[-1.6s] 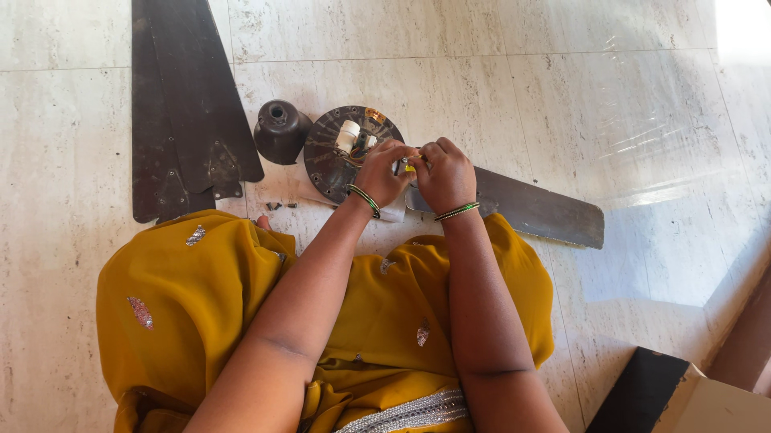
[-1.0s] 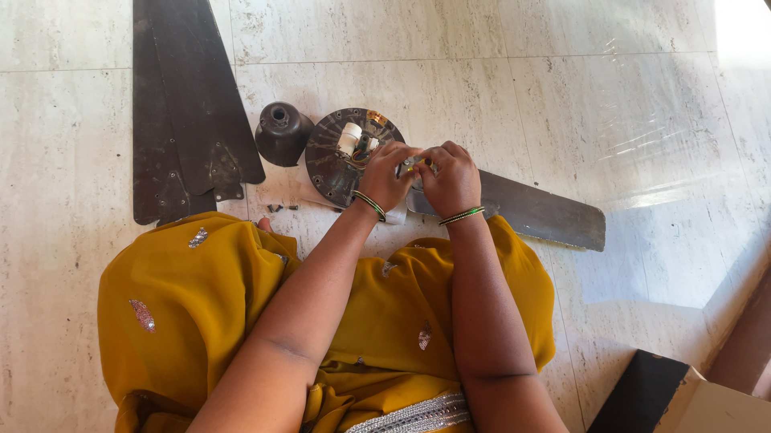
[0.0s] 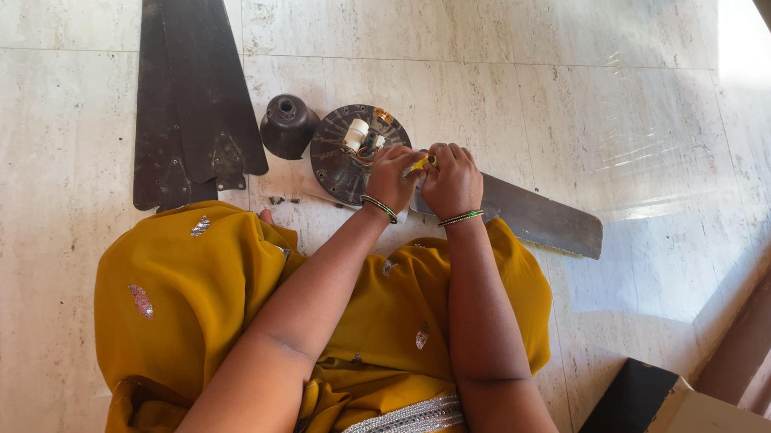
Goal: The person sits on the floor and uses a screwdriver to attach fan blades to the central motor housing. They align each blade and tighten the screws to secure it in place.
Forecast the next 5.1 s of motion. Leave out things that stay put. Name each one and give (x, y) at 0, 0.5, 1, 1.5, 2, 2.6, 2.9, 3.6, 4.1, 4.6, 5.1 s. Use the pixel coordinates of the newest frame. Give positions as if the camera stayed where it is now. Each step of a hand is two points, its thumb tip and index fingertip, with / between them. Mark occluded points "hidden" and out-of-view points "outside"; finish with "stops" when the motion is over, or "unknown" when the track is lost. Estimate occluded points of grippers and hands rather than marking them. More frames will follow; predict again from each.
yellow-handled screwdriver: (419, 165) (421, 164) (421, 166) (423, 169) (426, 169) (425, 171) (425, 171) (428, 167) (428, 168) (422, 167) (449, 158)
left hand: (422, 171)/(426, 156) (420, 170)/(426, 159) (414, 162)/(416, 152) (411, 200)/(403, 203) (427, 183)/(431, 159) (428, 175)/(433, 161) (428, 177)/(429, 153) (424, 170)/(431, 162) (418, 171)/(428, 155) (419, 167)/(426, 162) (390, 159)/(394, 136)
right hand: (431, 166)/(431, 156) (429, 171)/(421, 157) (431, 165)/(427, 154) (429, 159)/(443, 159) (429, 157)/(445, 163) (436, 174)/(429, 162) (437, 172)/(432, 161) (431, 170)/(436, 159) (440, 172)/(432, 155) (430, 169)/(430, 155) (473, 158)/(477, 149)

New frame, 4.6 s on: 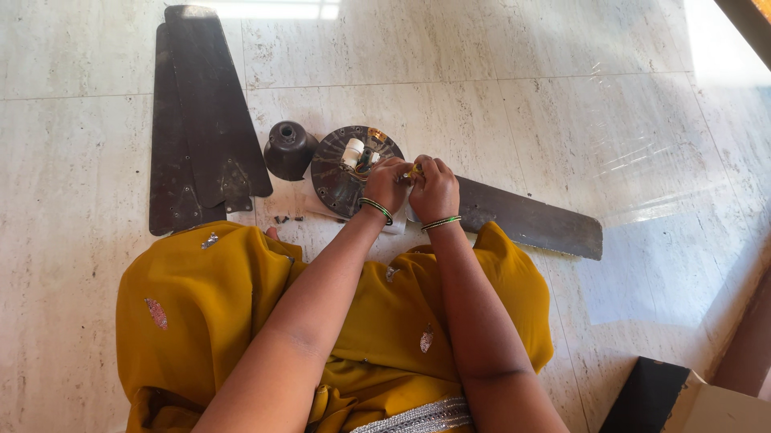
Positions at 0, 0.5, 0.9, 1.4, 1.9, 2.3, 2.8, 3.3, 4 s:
yellow-handled screwdriver: (412, 174) (435, 163) (434, 226) (383, 253) (381, 255) (380, 258) (381, 255) hidden hidden
white foam pad: (392, 227) (392, 227) (392, 227) (350, 226) (349, 223) (349, 219) (349, 219) (364, 221) (377, 222)
left hand: (410, 176)/(416, 170) (382, 169)/(384, 148) (302, 166)/(295, 167) (320, 180)/(311, 184) (324, 182)/(310, 184) (323, 183)/(312, 185) (325, 186)/(312, 188) (341, 203)/(318, 211) (314, 192)/(301, 187)
right hand: (418, 175)/(417, 161) (457, 162)/(460, 153) (436, 187)/(439, 193) (374, 204)/(376, 218) (366, 204)/(374, 214) (366, 204)/(378, 212) (368, 203)/(382, 207) (385, 194)/(394, 190) (392, 190)/(398, 181)

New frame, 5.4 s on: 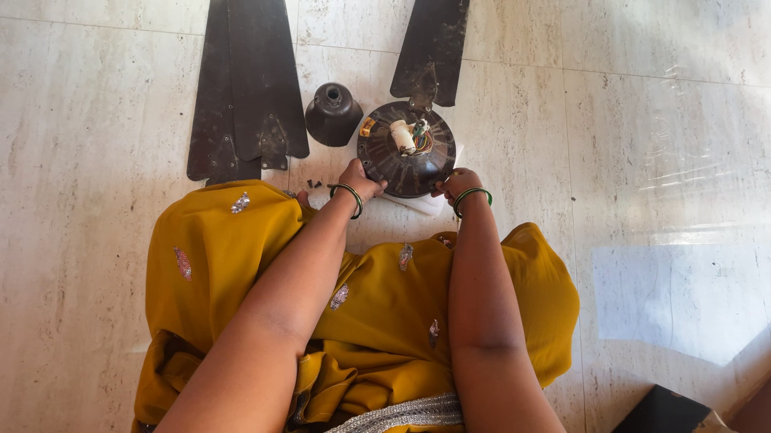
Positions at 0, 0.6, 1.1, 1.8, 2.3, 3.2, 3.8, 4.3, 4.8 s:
round fan motor housing with one blade: (406, 148) (416, 146) (423, 150) (418, 145) stops
left hand: (386, 186)/(370, 173) (390, 182)/(370, 165) (336, 169)/(302, 157) (348, 178)/(342, 174) (344, 162)/(342, 161) (386, 181)/(385, 173) (387, 187)/(389, 180) stops
right hand: (437, 183)/(444, 176) (447, 177)/(459, 171) (449, 185)/(457, 185) (445, 177)/(452, 178) (453, 178)/(458, 181) (393, 190)/(389, 184) (391, 200)/(392, 192) (393, 191)/(392, 189) (388, 196)/(391, 190)

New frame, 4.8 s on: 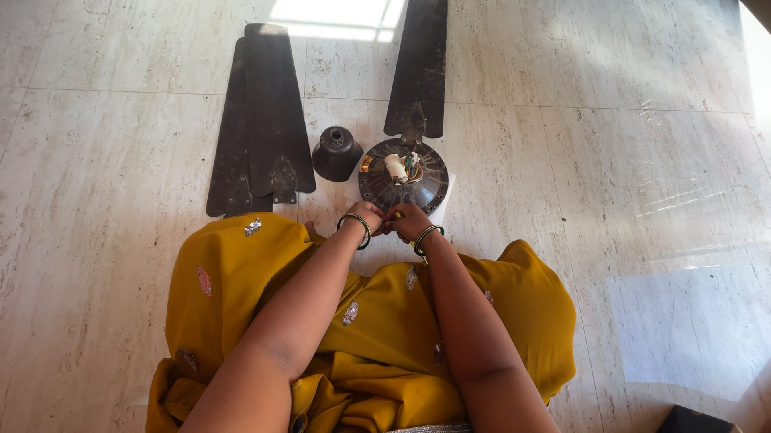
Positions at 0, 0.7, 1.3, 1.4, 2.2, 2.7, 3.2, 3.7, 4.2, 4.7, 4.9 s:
yellow-handled screwdriver: (418, 249) (435, 240) (451, 230) (452, 230) (452, 234) (454, 233) (453, 230) (455, 232) (457, 236) stops
dark brown fan blade: (278, 111) (278, 111) (278, 111) (278, 111) (283, 108) (286, 107) (265, 104) (245, 117) (247, 112) (248, 111) (246, 119)
left hand: (383, 222)/(383, 217) (376, 218)/(380, 215) (369, 220)/(367, 226) (367, 220)/(363, 226) (305, 207)/(294, 209) (295, 190)/(277, 205) (254, 179)/(244, 187) (215, 209)/(195, 215) (257, 210)/(215, 185) (279, 223)/(265, 180) (269, 230)/(261, 190)
right hand: (385, 227)/(387, 222) (411, 208)/(408, 202) (433, 194)/(435, 193) (432, 195)/(435, 194) (434, 195)/(436, 196) (436, 196)/(438, 196) (435, 193)/(437, 193) (434, 197)/(437, 196) (436, 200)/(439, 199) stops

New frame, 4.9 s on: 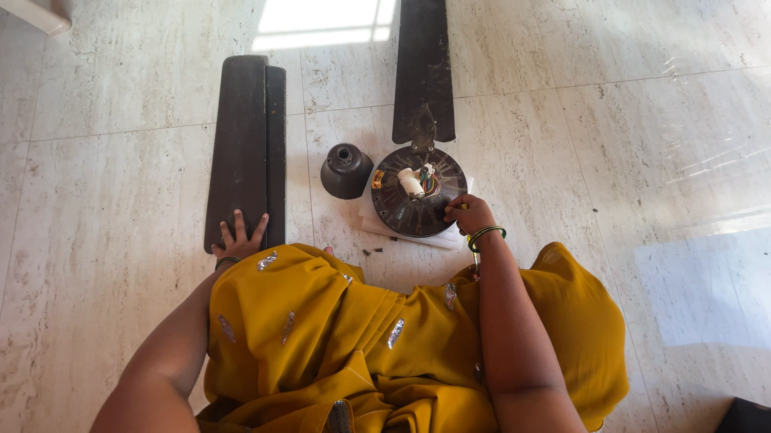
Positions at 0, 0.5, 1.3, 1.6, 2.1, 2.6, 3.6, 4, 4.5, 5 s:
yellow-handled screwdriver: (472, 245) (474, 249) (485, 249) (482, 244) (495, 234) (489, 244) (486, 235) (485, 237) (486, 231) (491, 234)
dark brown fan blade: (240, 153) (233, 180) (233, 184) (217, 174) (198, 106) (496, 113) (555, 206) (561, 211) (558, 209) (567, 208)
left hand: (280, 258)/(266, 218) (251, 286)/(225, 258) (222, 270)/(209, 271) (186, 254)/(180, 253) (164, 184)/(141, 181) (394, 158)/(392, 153) (436, 200)/(438, 206) (413, 212)/(405, 223) (429, 215)/(425, 216) (431, 214)/(431, 217)
right hand: (446, 211)/(449, 209) (445, 211)/(450, 211) (464, 212)/(464, 207) (463, 210)/(463, 204) (495, 191)/(491, 185) (491, 183)/(475, 200) (508, 198)/(506, 203) (509, 205)/(505, 208) (512, 201)/(507, 205) (517, 205)/(514, 207)

